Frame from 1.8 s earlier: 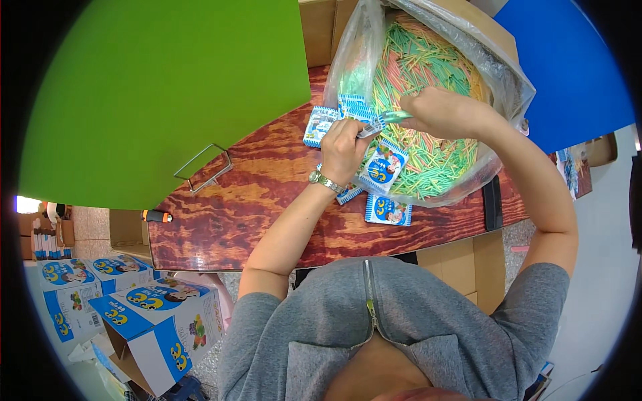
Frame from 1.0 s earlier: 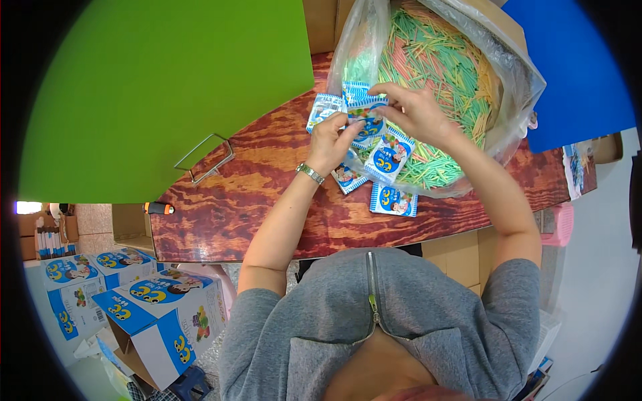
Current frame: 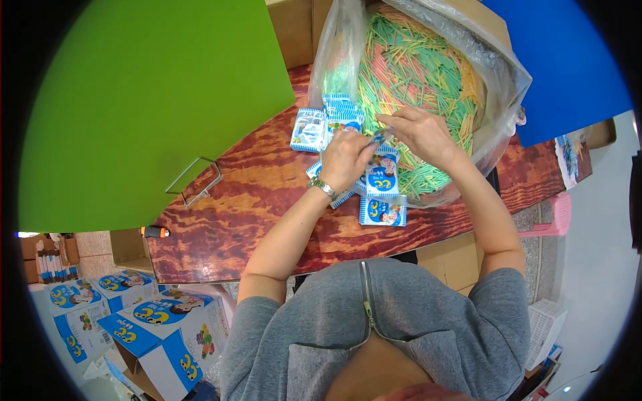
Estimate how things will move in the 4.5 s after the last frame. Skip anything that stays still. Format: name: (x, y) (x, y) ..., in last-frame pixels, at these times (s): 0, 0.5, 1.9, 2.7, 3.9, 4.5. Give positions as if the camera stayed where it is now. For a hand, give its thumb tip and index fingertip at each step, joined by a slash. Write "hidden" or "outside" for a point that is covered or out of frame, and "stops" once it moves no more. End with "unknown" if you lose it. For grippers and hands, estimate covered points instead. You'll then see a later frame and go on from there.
blue and white candy packet: (376, 142) (376, 120) (343, 88) (353, 128) (353, 132) (353, 125)
bunch of colored candy sticks: hidden hidden (391, 86) (390, 110) (380, 117) hidden
left hand: (373, 153)/(368, 141) (372, 135)/(365, 139) (356, 104)/(359, 90) (347, 138)/(338, 133) (340, 142)/(339, 135) (355, 138)/(350, 129)
right hand: (394, 134)/(384, 119) (379, 115)/(382, 110) (393, 92)/(388, 100) (389, 126)/(402, 117) (393, 130)/(401, 113) (368, 125)/(358, 102)

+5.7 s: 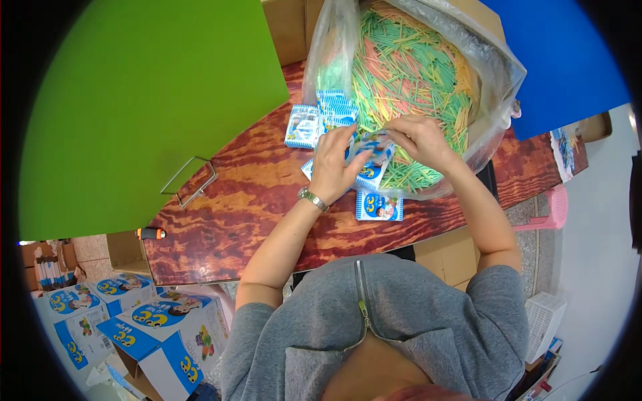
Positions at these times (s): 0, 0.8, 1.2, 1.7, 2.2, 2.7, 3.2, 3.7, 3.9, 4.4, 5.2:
blue and white candy packet: (371, 150) (351, 129) (354, 124) (357, 117) (356, 122) (352, 130) (358, 131) (374, 124) (383, 113) (353, 116) (339, 133)
bunch of colored candy sticks: hidden hidden hidden (417, 73) (391, 101) (388, 113) (386, 112) (395, 110) (398, 99) hidden hidden
left hand: (362, 147)/(358, 138) (355, 136)/(343, 143) (358, 136)/(344, 144) (362, 129)/(350, 138) (361, 133)/(350, 132) (356, 137)/(344, 133) (355, 138)/(349, 131) (376, 131)/(370, 121) (382, 125)/(377, 115) (358, 132)/(356, 116) (350, 155)/(352, 145)
right hand: (390, 134)/(390, 128) (414, 64)/(417, 59) (431, 54)/(438, 50) (419, 83)/(423, 94) (407, 111)/(409, 96) (413, 119)/(417, 105) (409, 116)/(413, 100) (411, 110)/(414, 100) (413, 102)/(408, 86) (367, 118)/(353, 89) (384, 141)/(391, 134)

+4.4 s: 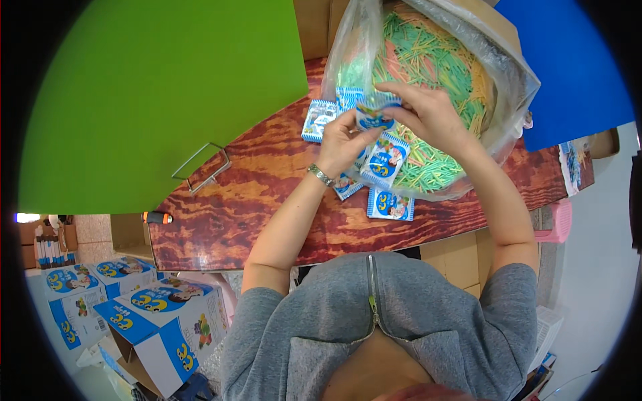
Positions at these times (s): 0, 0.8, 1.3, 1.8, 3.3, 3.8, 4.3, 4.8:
blue and white candy packet: (375, 113) (357, 130) (356, 114) stops
blue and white candy packet: (385, 159) (388, 155) (401, 143) (387, 131) (382, 117) (374, 116) (387, 120) (389, 108)
bunch of colored candy sticks: hidden hidden hidden hidden (425, 104) (399, 104) (405, 111) hidden
left hand: (376, 130)/(374, 115) (365, 153)/(367, 144) (394, 146)/(395, 146) (381, 142)/(373, 146) (377, 129)/(369, 129) (372, 126)/(363, 126) (380, 127)/(373, 126) (385, 122)/(383, 120)
right hand: (386, 117)/(375, 88) (398, 142)/(405, 136) (401, 131)/(403, 127) (464, 91)/(463, 84) (424, 116)/(427, 117) (413, 115)/(422, 102) (423, 125)/(428, 107) (402, 76)/(396, 65)

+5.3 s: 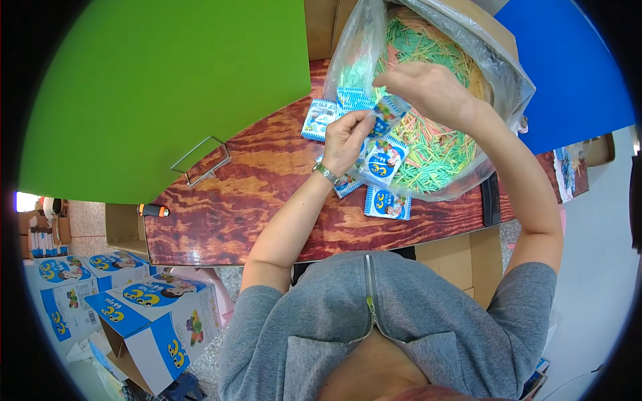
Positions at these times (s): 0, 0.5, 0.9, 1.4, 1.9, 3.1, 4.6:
blue and white candy packet: (387, 115) (353, 121) (353, 131) (352, 129) (368, 110) stops
blue and white candy packet: (384, 160) (384, 160) (384, 160) (383, 159) (396, 145) (404, 138) (380, 94)
left hand: (372, 120)/(374, 119) (340, 115)/(349, 115) (336, 128)/(335, 125) (362, 156)/(363, 150) (388, 147)/(383, 137) (392, 140)/(386, 124) (383, 100)/(380, 103)
right hand: (399, 89)/(384, 77) (367, 107)/(357, 73) (367, 124)/(361, 105) (397, 150)/(405, 138) (402, 138)/(402, 132) (413, 126)/(412, 120) (408, 80)/(407, 87)

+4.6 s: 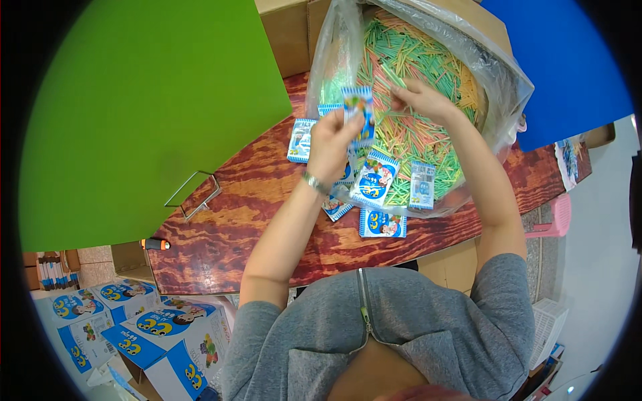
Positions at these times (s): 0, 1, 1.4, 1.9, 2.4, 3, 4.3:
blue and white candy packet: (359, 114) (364, 134) (354, 136) (347, 142) (356, 148) (347, 133) (337, 154)
bunch of colored candy sticks: (394, 78) (392, 108) (381, 121) (379, 128) (380, 129) hidden hidden
left hand: (364, 119)/(362, 122) (362, 137)/(349, 137) (352, 141)/(342, 139) (354, 147)/(344, 136) (360, 146)/(352, 135) (348, 134)/(345, 125) (399, 164)/(398, 158)
right hand: (391, 89)/(392, 96) (392, 124)/(401, 112) (386, 135)/(398, 119) (385, 142)/(400, 128) (396, 140)/(400, 119) (361, 130)/(343, 100) (430, 165)/(422, 165)

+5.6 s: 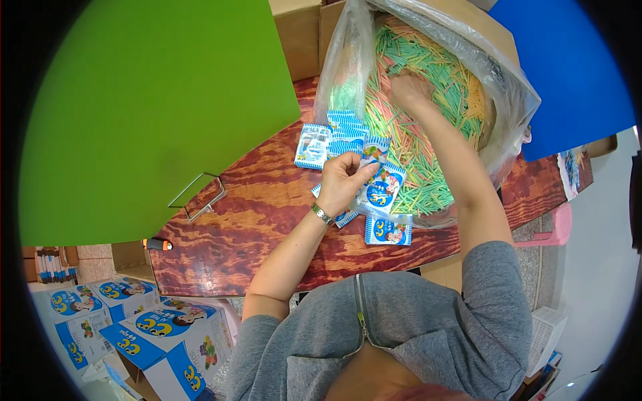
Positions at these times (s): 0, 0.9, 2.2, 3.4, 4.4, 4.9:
blue and white candy packet: (373, 160) (413, 136) (385, 150) (347, 161) (342, 157) (342, 157)
blue and white candy packet: (382, 187) (382, 187) (382, 187) (384, 181) (376, 173) (369, 169)
left hand: (373, 167)/(366, 172) (414, 132)/(418, 130) (381, 154)/(375, 149) (357, 179)/(360, 163) (373, 181)/(361, 181) (370, 178)/(359, 181)
right hand: (394, 91)/(395, 80) (414, 152)/(406, 148) (408, 153)/(368, 105) (394, 170)/(399, 158) (394, 148)/(389, 141) (392, 134)/(404, 122)

